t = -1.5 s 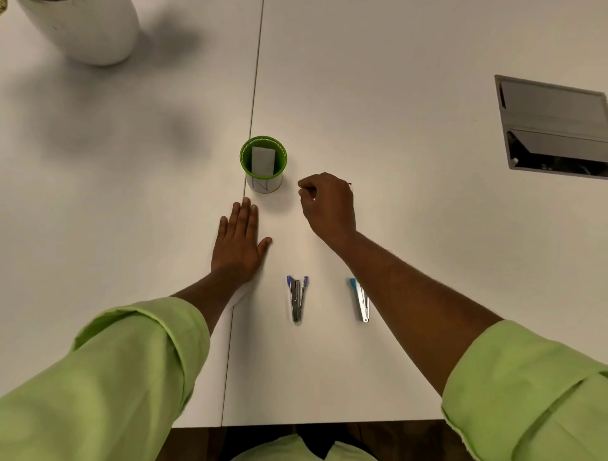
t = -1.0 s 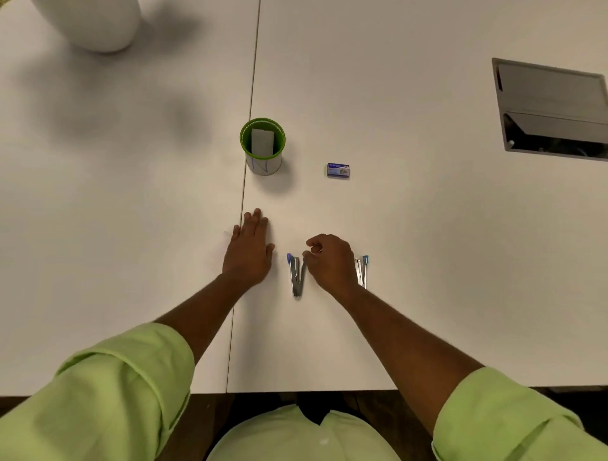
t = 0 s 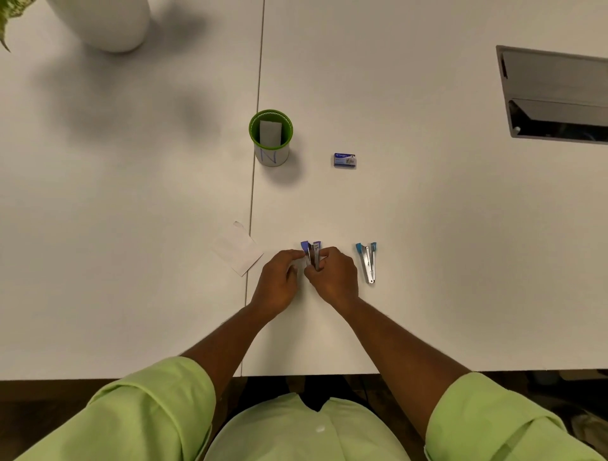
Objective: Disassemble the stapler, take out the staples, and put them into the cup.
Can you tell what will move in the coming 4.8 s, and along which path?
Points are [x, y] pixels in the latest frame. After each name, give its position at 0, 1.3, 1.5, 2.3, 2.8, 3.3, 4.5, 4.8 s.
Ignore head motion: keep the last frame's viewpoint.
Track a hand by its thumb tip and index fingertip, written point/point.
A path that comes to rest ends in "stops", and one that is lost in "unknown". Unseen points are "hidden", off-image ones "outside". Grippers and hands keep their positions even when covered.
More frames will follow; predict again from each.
left hand: [288, 268]/[302, 255] [310, 230]/[323, 233] [309, 231]/[322, 232] [304, 230]/[314, 228] [295, 229]/[302, 223] [307, 233]/[320, 229] [314, 241]/[326, 235] [313, 241]/[325, 234]
right hand: [307, 267]/[318, 259] [315, 231]/[321, 235] [317, 234]/[322, 236] [323, 241]/[329, 235] [334, 270]/[337, 262] [322, 225]/[328, 222] [318, 237]/[323, 230] [321, 246]/[319, 240]

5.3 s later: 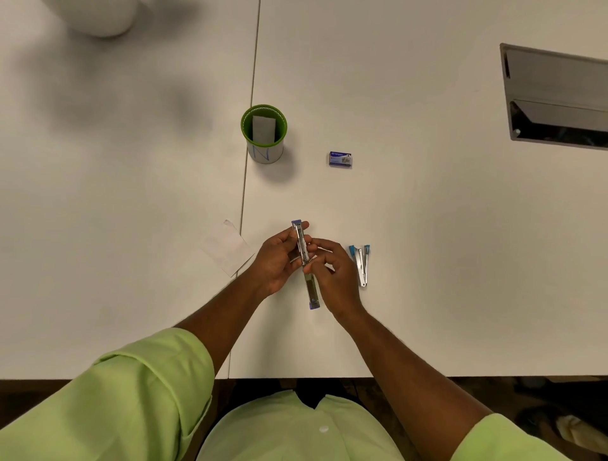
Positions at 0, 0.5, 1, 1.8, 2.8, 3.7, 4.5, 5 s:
metal stapler with dark blue tips: [305, 260] [309, 266] [305, 270] [301, 270] [304, 258] [299, 261] [328, 236] [319, 195]
left hand: [295, 235]/[308, 228] [301, 240]/[315, 234] [302, 240]/[314, 234] [294, 242]/[308, 236] [307, 231]/[295, 233] [282, 248]/[287, 255] [256, 240]/[244, 211] [256, 241]/[243, 211]
right hand: [313, 265]/[306, 267] [320, 240]/[315, 232] [309, 250]/[304, 239] [309, 258]/[309, 247] [302, 264]/[290, 266] [296, 280]/[298, 271] [332, 248]/[334, 246] [303, 243]/[307, 243]

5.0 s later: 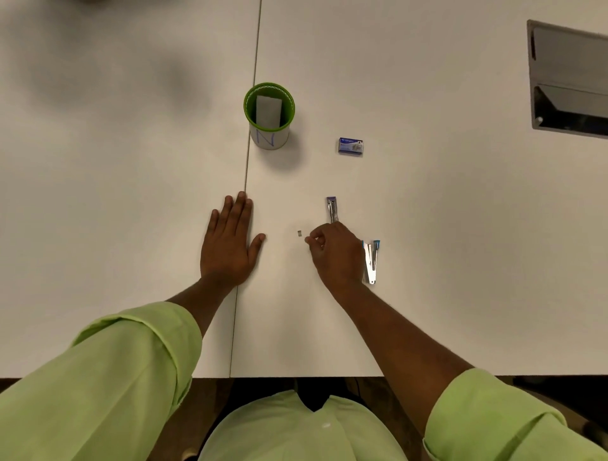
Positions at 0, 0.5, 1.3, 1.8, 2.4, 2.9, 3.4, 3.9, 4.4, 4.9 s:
right hand: [310, 238]/[314, 238] [306, 234]/[317, 237] [308, 229]/[315, 226] [305, 231]/[326, 219] [301, 234]/[304, 231] [303, 229]/[296, 230] [303, 236]/[298, 236] [297, 217]/[296, 212] [295, 240]/[304, 242] [294, 241]/[317, 226]

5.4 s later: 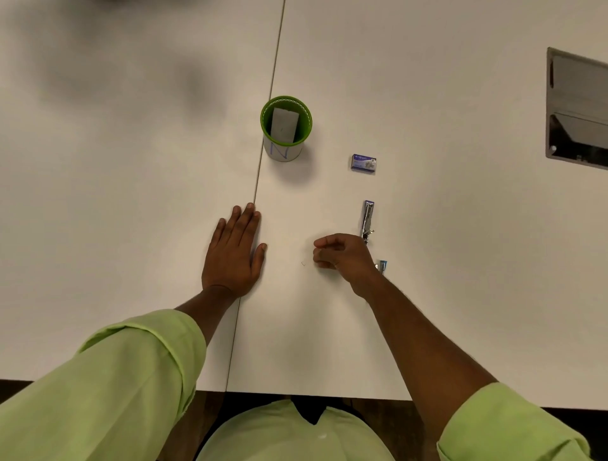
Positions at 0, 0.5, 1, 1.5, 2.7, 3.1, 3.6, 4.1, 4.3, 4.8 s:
tiny clump of metal staples: [304, 249] [304, 249] [304, 249] [304, 249] [310, 216] hidden hidden hidden hidden hidden
right hand: [318, 260]/[317, 250] [299, 266]/[315, 261] [317, 259]/[317, 253] [310, 253]/[314, 251] [314, 217]/[308, 210] [303, 144]/[304, 139] [302, 112]/[300, 112] [288, 114]/[285, 109] [291, 120]/[278, 116] [329, 171]/[327, 167]

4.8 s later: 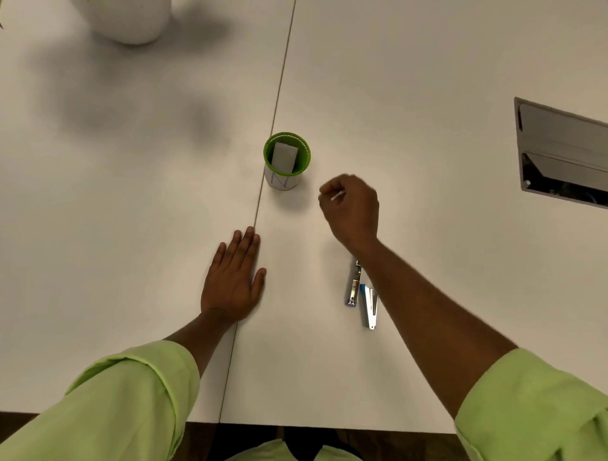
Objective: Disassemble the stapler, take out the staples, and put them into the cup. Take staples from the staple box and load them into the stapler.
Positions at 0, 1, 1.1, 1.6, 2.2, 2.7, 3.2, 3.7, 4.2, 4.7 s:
metal stapler with dark blue tips: [355, 278] [338, 264] [323, 275] [313, 308] stops
small blue and white staple box: [357, 193] [357, 193] [357, 193] [357, 193] [357, 193] [357, 193] [357, 193] [347, 219] [329, 269] [309, 277]
left hand: [260, 270]/[254, 236] [284, 268]/[287, 239] [288, 269]/[291, 238] [275, 305]/[283, 294] [287, 282]/[293, 264] [324, 218]/[319, 208] [349, 197]/[341, 182] [342, 218]/[337, 212] [325, 267]/[314, 264] [301, 275]/[298, 266]
right hand: [325, 199]/[324, 195] [342, 275]/[346, 277] [331, 287]/[336, 288] [322, 311]/[324, 309] [357, 267]/[351, 257] [366, 213]/[371, 203] [358, 207]/[362, 198] [356, 227]/[362, 225] [340, 280]/[342, 265] [330, 283]/[327, 269]

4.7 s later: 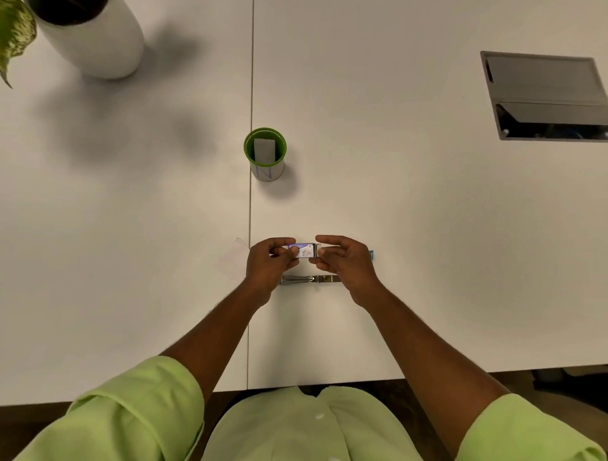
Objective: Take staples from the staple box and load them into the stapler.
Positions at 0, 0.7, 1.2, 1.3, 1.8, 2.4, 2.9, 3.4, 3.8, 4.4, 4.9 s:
small blue and white staple box: [303, 251] [305, 265] stops
left hand: [295, 250]/[292, 243] [295, 267]/[293, 263] [293, 263]/[291, 261] [292, 260]/[291, 258] [295, 267]/[292, 265] stops
right hand: [321, 253]/[317, 241] [325, 267]/[321, 256] [329, 261]/[326, 250] [324, 261]/[324, 256] [316, 262]/[322, 270] [333, 257]/[334, 267] [332, 263]/[329, 265] [326, 262]/[325, 265] [324, 261]/[326, 268] [335, 265]/[337, 261] [326, 262]/[325, 255]

